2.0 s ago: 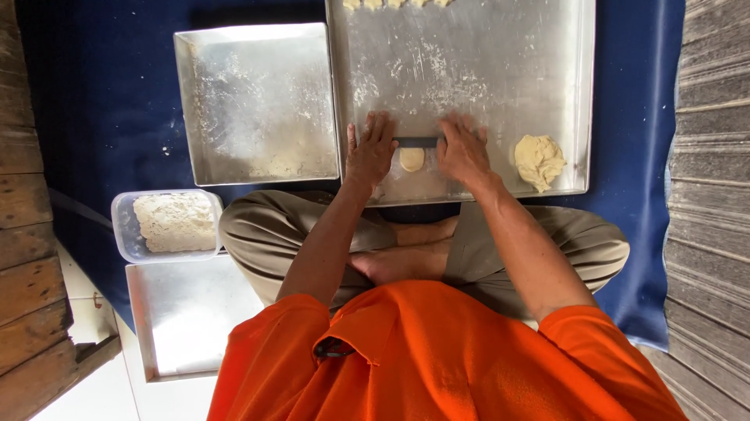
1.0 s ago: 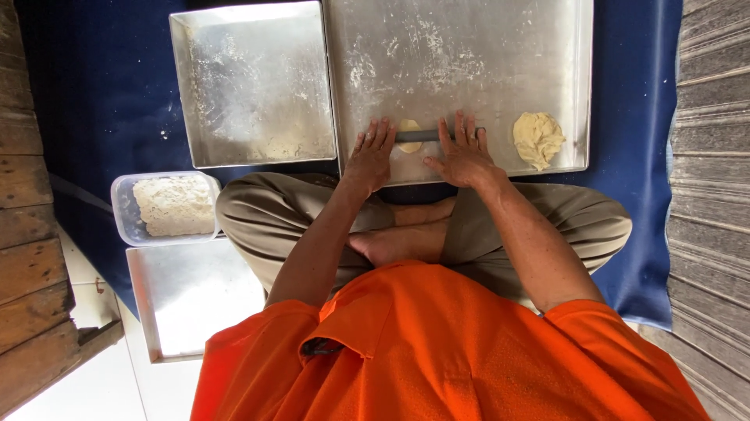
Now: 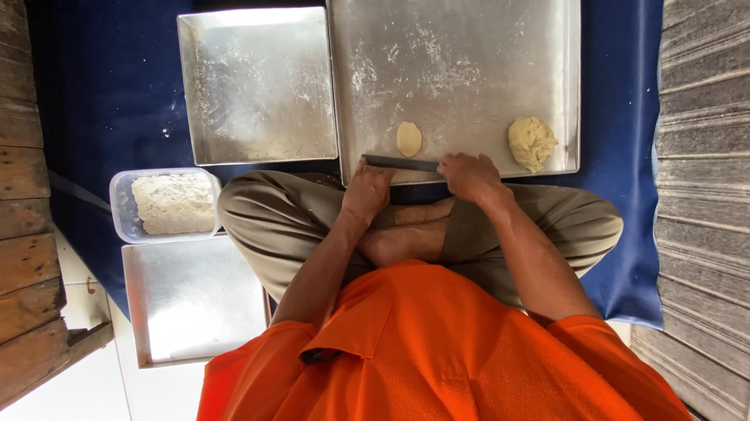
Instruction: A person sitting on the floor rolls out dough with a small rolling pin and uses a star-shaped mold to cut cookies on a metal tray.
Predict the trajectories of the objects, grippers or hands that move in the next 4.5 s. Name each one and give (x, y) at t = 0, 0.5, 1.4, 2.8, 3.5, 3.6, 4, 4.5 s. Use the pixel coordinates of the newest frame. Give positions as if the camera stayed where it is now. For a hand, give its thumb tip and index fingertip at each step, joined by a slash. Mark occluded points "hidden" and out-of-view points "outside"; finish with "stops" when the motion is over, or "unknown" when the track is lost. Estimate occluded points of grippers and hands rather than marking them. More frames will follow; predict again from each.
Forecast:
dark gray rolling pin: (420, 165) (429, 172) (424, 173) (424, 173) (421, 106) (421, 83) (417, 70) (414, 71)
small piece of dough: (409, 139) (412, 142) (405, 138) (362, 63) (369, 72) stops
left hand: (382, 179)/(391, 172) (388, 170)/(396, 154) (405, 152)/(401, 137) (371, 130)/(375, 116) (359, 93)/(362, 76) (353, 77)/(356, 56) (348, 75)/(356, 47) (347, 88)/(357, 63)
right hand: (438, 169)/(441, 155) (416, 134)/(420, 132) (418, 126)/(415, 122) (366, 73)/(367, 54) (411, 91)/(405, 78) (405, 72)/(398, 57) (400, 58)/(392, 40) (403, 70)/(395, 45)

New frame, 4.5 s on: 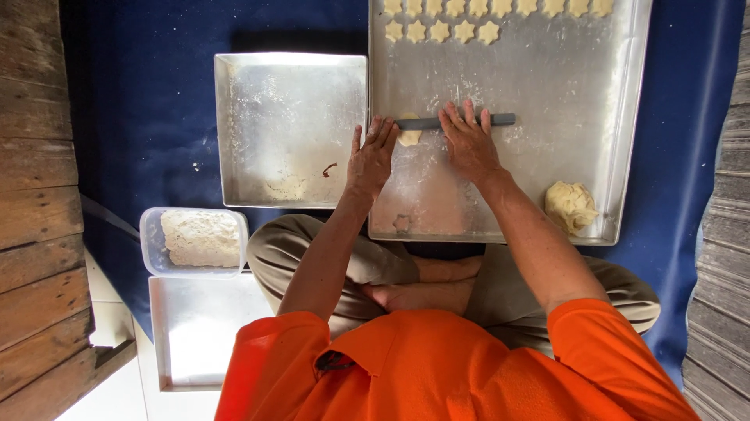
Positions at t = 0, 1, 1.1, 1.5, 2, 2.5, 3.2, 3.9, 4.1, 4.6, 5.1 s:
dark gray rolling pin: (455, 122) (450, 154) (449, 158) (455, 214) (455, 219) (454, 224) stops
star-shaped metal cookie cutter: (402, 222) (402, 222) (402, 222) (402, 188) (402, 147) (404, 141) stops
left hand: (383, 151)/(397, 126) (388, 183)/(398, 167) (392, 192)/(401, 180) (389, 225)/(390, 231) (396, 142)/(391, 151) (402, 133)/(401, 137) (396, 153)/(395, 129) (396, 146)/(395, 135) (396, 137)/(383, 104) (397, 136)/(376, 96) (397, 134)/(381, 91)
right hand: (446, 137)/(441, 110) (445, 167)/(436, 155) (446, 174)/(437, 160) (458, 237)/(451, 223) (456, 237)/(454, 222) (454, 235)/(452, 218) (424, 166)/(430, 142) (412, 147)/(412, 130) (419, 137)/(421, 132) (414, 134)/(424, 140) (413, 134)/(424, 135)

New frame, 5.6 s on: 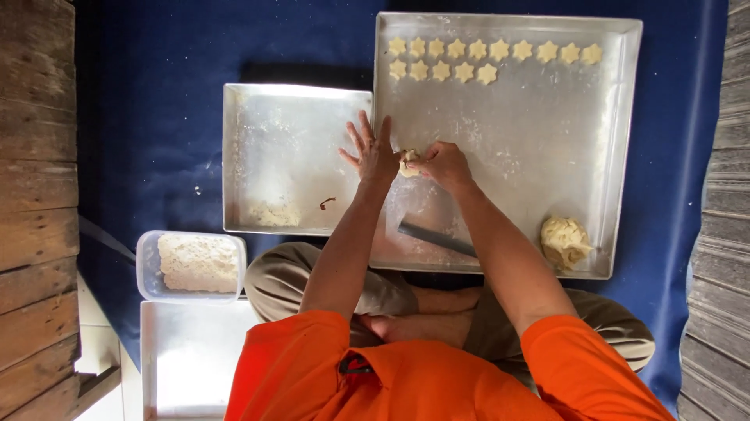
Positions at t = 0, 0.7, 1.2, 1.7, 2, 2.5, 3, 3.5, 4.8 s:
small piece of dough: (409, 164) (409, 166) (409, 165) (408, 168) (410, 193) (410, 214) (418, 222) (418, 213) (410, 231)
star-shaped metal cookie cutter: (409, 159) (410, 161) (410, 162) (409, 164) (411, 190) (409, 210) (415, 209) (421, 209) (412, 229)
left hand: (403, 153)/(387, 118) (399, 157)/(404, 151) (402, 156)/(405, 155) (403, 159)/(405, 161) (402, 181)/(405, 182) (401, 230)/(399, 230) (418, 219)/(412, 220) (415, 214)/(413, 204) (411, 226)/(417, 226)
right hand: (411, 166)/(426, 163) (413, 166)/(420, 149) (415, 172)/(416, 155) (414, 176)/(415, 163) (414, 200)/(415, 186) (429, 237)/(426, 223) (428, 210)/(424, 203) (427, 202)/(423, 198) (418, 239)/(415, 227)

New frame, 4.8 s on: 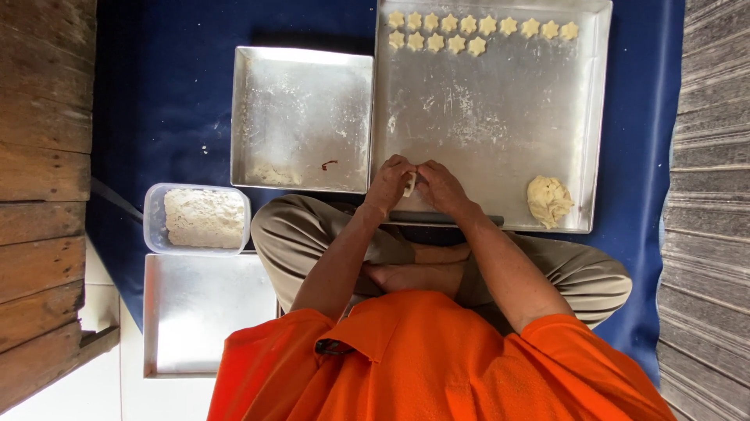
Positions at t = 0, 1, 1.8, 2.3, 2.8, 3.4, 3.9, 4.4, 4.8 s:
small piece of dough: (409, 185) (414, 206) stops
star-shaped dough cookie: hidden (438, 176) (437, 177) (445, 163) (496, 48) (496, 38) stops
left hand: (410, 173)/(416, 171) (418, 181)/(415, 172) (394, 173)/(398, 165) (397, 163)/(401, 157) (395, 158)/(399, 152) (403, 153)/(408, 149) (405, 156)/(410, 149) stops
right hand: (417, 182)/(414, 173) (442, 184)/(441, 170) (446, 176)/(440, 161) (452, 167)/(452, 157) (504, 55)/(515, 42) (493, 46)/(508, 36) stops

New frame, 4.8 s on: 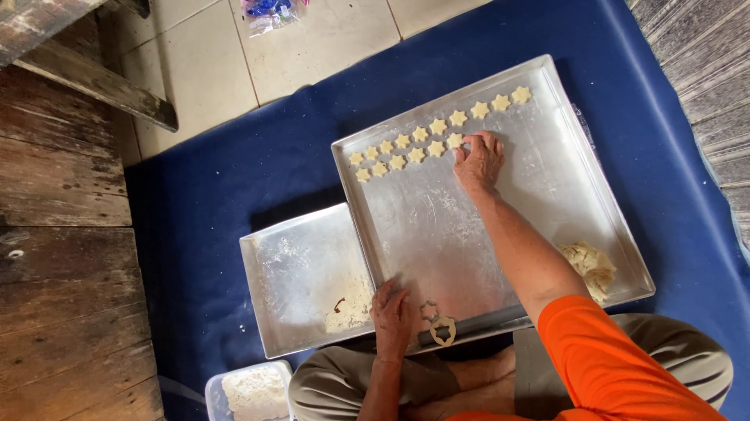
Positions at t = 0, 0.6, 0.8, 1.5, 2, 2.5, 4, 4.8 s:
left hand: (407, 301)/(409, 292) (408, 299)/(410, 296) (419, 298)/(415, 293) (409, 312)/(409, 316) (451, 347)/(437, 339) (449, 343)/(441, 333) (540, 342)/(556, 324) (593, 285)/(597, 273)
right hand: (458, 152)/(463, 142) (464, 190)/(471, 168) (478, 224)/(477, 209) (593, 298)/(608, 288) (599, 295)/(618, 281) (609, 291)/(620, 283) (610, 290)/(609, 278) (622, 312)/(617, 303)

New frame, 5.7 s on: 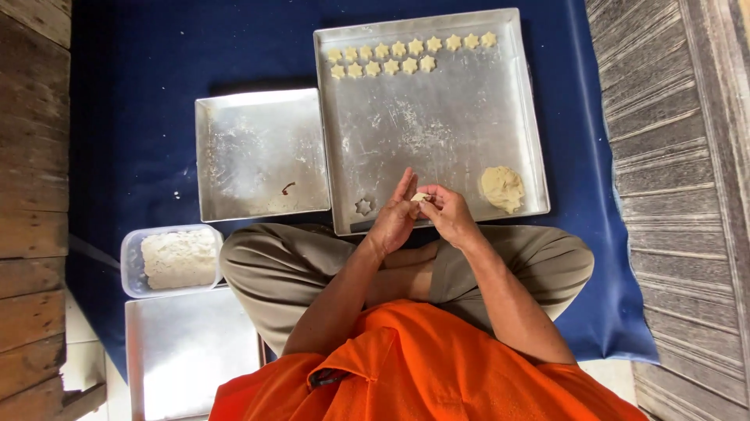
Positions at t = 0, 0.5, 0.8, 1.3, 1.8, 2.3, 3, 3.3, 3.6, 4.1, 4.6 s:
small piece of dough: (418, 199) (413, 198) (402, 203) (402, 199) (401, 197) (400, 187) (404, 197) (400, 194) (395, 201) (401, 196) (405, 201)
left hand: (419, 204)/(408, 171) (406, 200)/(408, 189) (403, 204)/(399, 180) (397, 196)/(394, 184) (399, 196)/(396, 183) (392, 194)/(392, 184) (392, 194)/(397, 187) (394, 198)/(392, 183) (392, 197)/(395, 191) (396, 195)/(400, 185) (400, 198)/(398, 185)
right hand: (420, 205)/(417, 192) (420, 193)/(422, 187) (411, 199)/(403, 193) (409, 197)/(415, 191) (403, 204)/(403, 190) (402, 201)/(407, 174) (414, 190)/(408, 180) (393, 208)/(400, 179) (402, 206)/(404, 190) (412, 192)/(412, 188) (419, 184)/(416, 184)

